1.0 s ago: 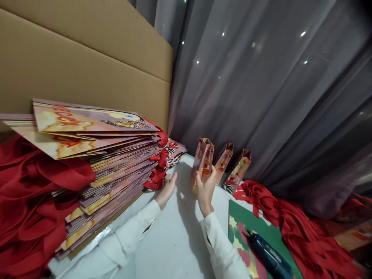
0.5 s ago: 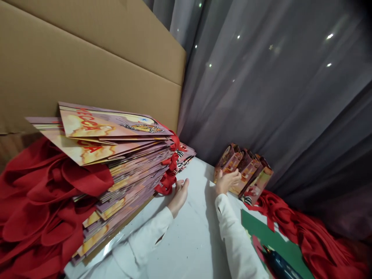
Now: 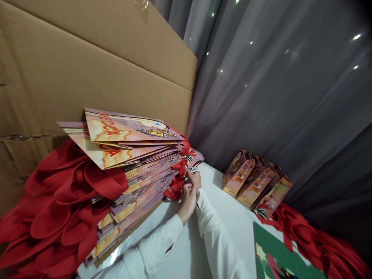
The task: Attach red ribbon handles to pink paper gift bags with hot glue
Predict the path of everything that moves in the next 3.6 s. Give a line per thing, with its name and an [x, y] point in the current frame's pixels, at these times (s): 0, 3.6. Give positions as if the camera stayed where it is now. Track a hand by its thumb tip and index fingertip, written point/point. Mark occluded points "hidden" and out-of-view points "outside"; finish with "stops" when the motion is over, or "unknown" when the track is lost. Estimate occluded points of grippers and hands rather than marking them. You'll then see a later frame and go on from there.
right hand: [190, 168]/[191, 172] [230, 166]/[227, 166]

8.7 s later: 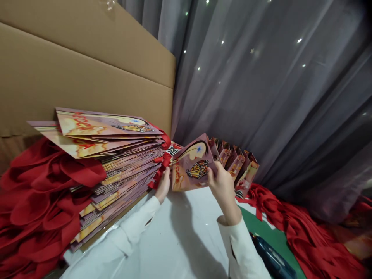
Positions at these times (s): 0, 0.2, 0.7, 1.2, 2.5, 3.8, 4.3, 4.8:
pink butterfly gift bag: [192, 165] [194, 150] [198, 158] [204, 153] stops
pink butterfly gift bag: hidden hidden hidden hidden [198, 193] [201, 213] [196, 206] [191, 176]
right hand: [209, 167]/[208, 168] [201, 149]/[201, 150] [202, 142]/[200, 143] [177, 154]/[181, 154] [221, 173]/[231, 167] unknown

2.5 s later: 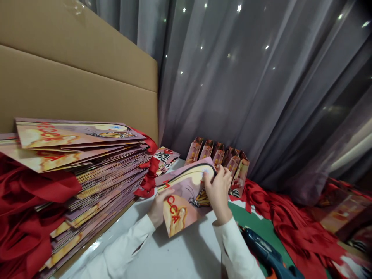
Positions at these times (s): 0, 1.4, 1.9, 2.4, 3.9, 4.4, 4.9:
pink butterfly gift bag: [187, 195] [191, 216] [186, 209] [180, 179] [182, 149] stops
pink butterfly gift bag: hidden hidden hidden hidden [167, 152] [164, 157] [180, 188]
left hand: [175, 191]/[172, 191] [162, 173]/[173, 174] [156, 170]/[164, 167] [158, 173]/[160, 171] [162, 191]/[164, 177] [168, 186]/[159, 169] [172, 187]/[173, 189]

